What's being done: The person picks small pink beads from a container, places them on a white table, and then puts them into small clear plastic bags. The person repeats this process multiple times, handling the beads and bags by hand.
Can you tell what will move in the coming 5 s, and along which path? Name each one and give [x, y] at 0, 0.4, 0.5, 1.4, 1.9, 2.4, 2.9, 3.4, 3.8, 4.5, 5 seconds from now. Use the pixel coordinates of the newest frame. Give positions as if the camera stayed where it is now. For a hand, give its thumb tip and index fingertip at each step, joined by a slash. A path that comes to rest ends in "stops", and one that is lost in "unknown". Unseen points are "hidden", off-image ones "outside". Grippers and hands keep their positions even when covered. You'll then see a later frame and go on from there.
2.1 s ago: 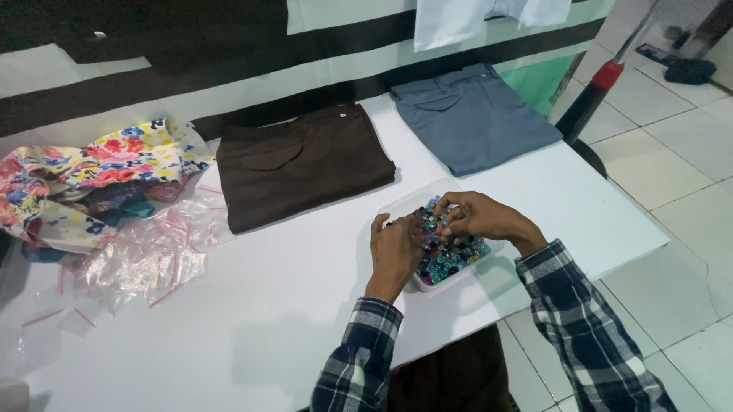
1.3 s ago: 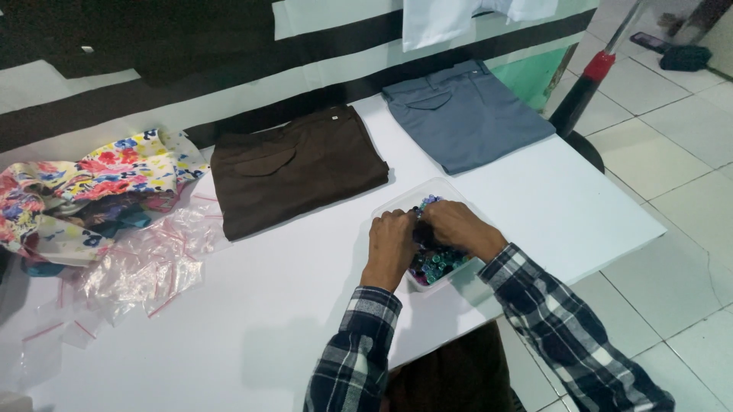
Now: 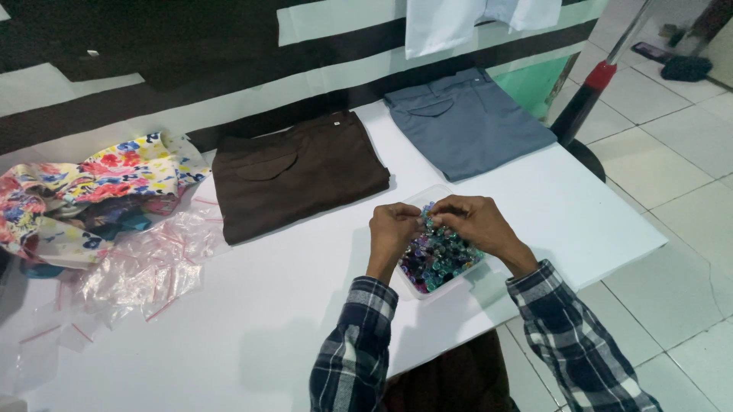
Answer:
small pink bead: hidden hidden hidden hidden [441, 216] [418, 211] [290, 266] [281, 277] stops
small pink bead: hidden hidden hidden [448, 214] [449, 215] [424, 212] [297, 264] [286, 275] stops
left hand: [417, 224]/[421, 212] [417, 232]/[417, 232] [419, 231]/[419, 230] [430, 217]/[438, 210] [438, 223]/[440, 211] [420, 215]/[421, 204] [292, 267]/[290, 259] [281, 280]/[280, 275] [284, 282]/[276, 271] [397, 242]/[399, 234] [420, 243]/[421, 241]
right hand: [435, 220]/[428, 208] [439, 223]/[432, 217] [441, 221]/[433, 217] [447, 222]/[445, 204] [447, 223]/[446, 204] [425, 217]/[420, 205] [293, 268]/[293, 257] [287, 278]/[283, 271] [286, 279]/[284, 268] [436, 230]/[427, 228] [445, 235]/[445, 230]

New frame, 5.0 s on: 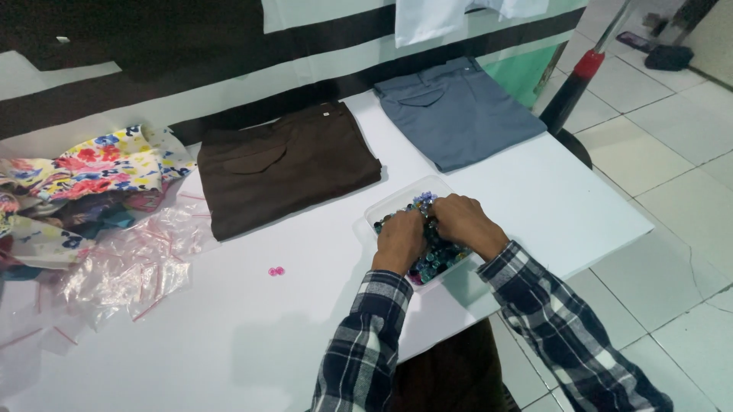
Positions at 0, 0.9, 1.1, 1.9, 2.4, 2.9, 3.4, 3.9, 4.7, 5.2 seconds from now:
small pink bead: hidden hidden hidden hidden hidden hidden hidden hidden [411, 210] [384, 215]
small pink bead: hidden hidden hidden hidden hidden hidden hidden hidden [418, 211] [388, 214]
left hand: [417, 233]/[417, 232] [417, 230]/[426, 220] [428, 219]/[428, 213] [401, 214]/[406, 205] [402, 209]/[403, 202] [401, 208]/[401, 200] [399, 209]/[400, 201] [398, 209]/[400, 201] [419, 219]/[413, 200] [390, 221]/[384, 206]
right hand: [443, 225]/[442, 220] [436, 228]/[428, 229] [432, 225]/[424, 226] [424, 222]/[417, 214] [424, 246]/[419, 229] [428, 217]/[429, 212] [429, 222]/[426, 220] [424, 218]/[414, 213] [421, 219]/[415, 198] [388, 222]/[384, 203]

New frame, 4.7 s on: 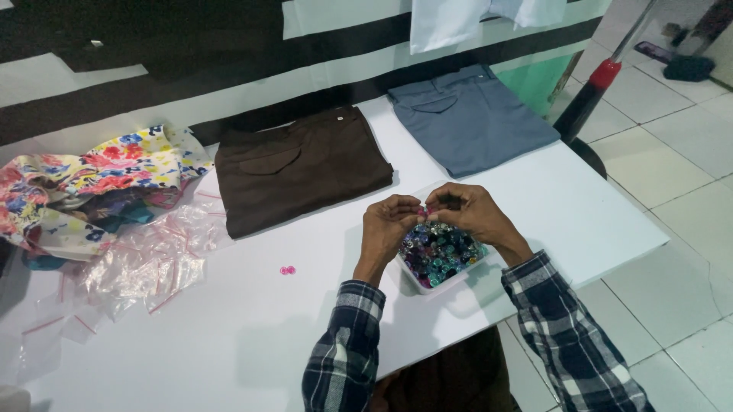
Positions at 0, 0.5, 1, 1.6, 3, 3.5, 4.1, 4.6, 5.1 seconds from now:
small pink bead: [419, 211] [393, 213] [289, 277] [287, 273] stops
small pink bead: [426, 212] [397, 213] [308, 270] [295, 270] stops
left hand: [426, 220]/[421, 200] [398, 219]/[392, 205] [289, 282]/[284, 272] [285, 280]/[283, 271] [404, 239]/[408, 240] [405, 239]/[406, 239] [417, 220]/[416, 221] [399, 216]/[405, 218] [406, 221]/[419, 218]
right hand: [428, 219]/[423, 199] [396, 220]/[392, 202] [307, 275]/[302, 263] [293, 275]/[293, 266] [431, 240]/[427, 237] [444, 221]/[438, 216] [444, 219]/[446, 218] [432, 222]/[431, 218] [432, 215]/[428, 211]

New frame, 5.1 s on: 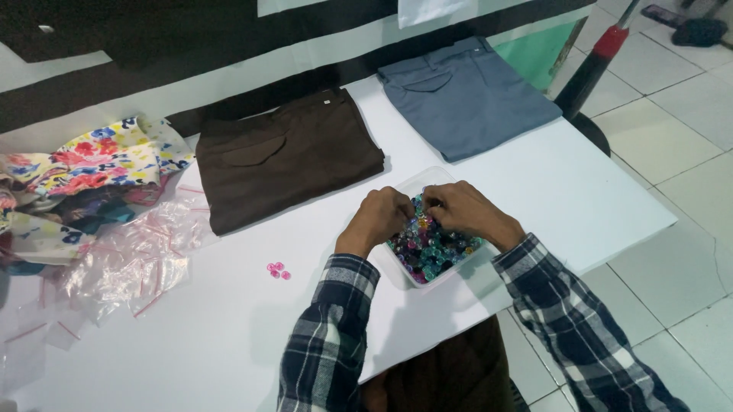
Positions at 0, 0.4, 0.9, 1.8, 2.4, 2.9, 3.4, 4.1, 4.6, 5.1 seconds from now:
small pink bead: hidden hidden hidden hidden hidden [328, 256] [278, 301] [274, 296] [274, 290] [276, 288]
small pink bead: hidden hidden hidden [428, 212] [418, 212] [328, 258] [287, 294] [285, 288] stops
left hand: [400, 220]/[414, 216] [398, 228]/[410, 222] [405, 241]/[405, 233] [407, 224]/[414, 217] [409, 219]/[418, 211] [335, 264]/[329, 254] [276, 305]/[275, 299] [275, 299]/[269, 292] stops
right hand: [429, 213]/[424, 207] [430, 221]/[423, 219] [425, 227]/[422, 224] [426, 224]/[415, 204] [421, 220]/[410, 203] [328, 263]/[317, 255] [287, 299]/[285, 292] [286, 293]/[283, 284] [282, 288]/[281, 281] [288, 289]/[285, 278]

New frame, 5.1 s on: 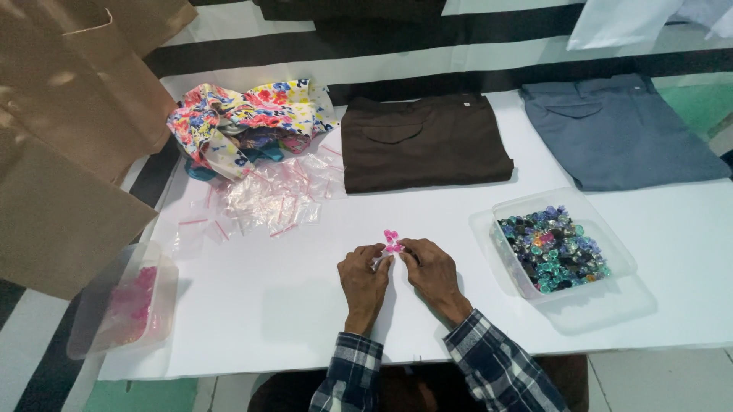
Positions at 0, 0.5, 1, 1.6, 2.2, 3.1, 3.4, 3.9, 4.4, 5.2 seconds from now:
left hand: [391, 257]/[386, 247] [401, 256]/[398, 245] [524, 232]/[535, 223] [521, 232]/[524, 233] [529, 232]/[529, 230] [519, 226]/[525, 230] [517, 229]/[526, 231] [514, 230]/[525, 232] [510, 235]/[514, 238] [533, 234]/[540, 226]
right hand: [402, 253]/[401, 243] [420, 253]/[421, 242] [558, 199]/[555, 190] [548, 231]/[546, 229] [556, 219]/[550, 215] [553, 256]/[546, 248] [540, 252]/[535, 245] [523, 253]/[526, 242] [552, 241]/[542, 240] [545, 238]/[539, 223]

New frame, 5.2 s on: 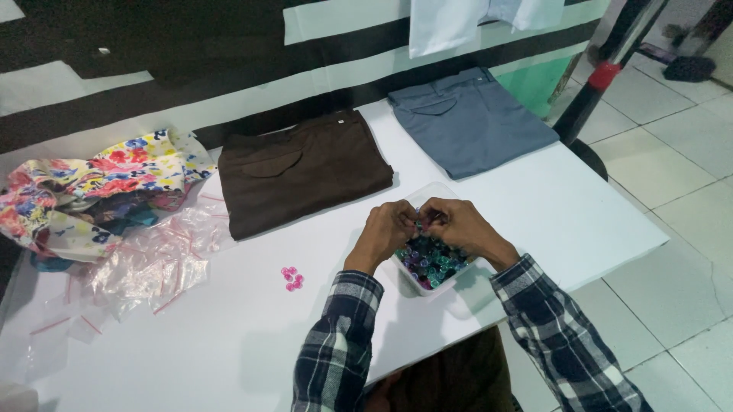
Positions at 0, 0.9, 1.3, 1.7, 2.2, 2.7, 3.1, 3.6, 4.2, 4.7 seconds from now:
small pink bead: [420, 220] [318, 295] [300, 294] [300, 293] [298, 293] [294, 293] [291, 299] [291, 299] hidden hidden
small clear plastic bag: hidden hidden hidden hidden hidden hidden [151, 293] [126, 285] [101, 285] [107, 286]
left hand: [413, 231]/[418, 222] [292, 306]/[289, 301] [288, 301]/[289, 297] [287, 306]/[288, 299] [286, 303]/[285, 296] [273, 315]/[268, 308] [171, 316]/[158, 300] [132, 304]/[130, 293] [88, 284]/[76, 280] [85, 290]/[87, 288]
right hand: [424, 232]/[417, 219] [314, 298]/[308, 289] [296, 299]/[295, 292] [299, 303]/[297, 292] [293, 300]/[294, 290] [292, 308]/[287, 296] [221, 318]/[218, 311] [152, 293]/[141, 285] [106, 286]/[100, 282] [108, 290]/[114, 283]

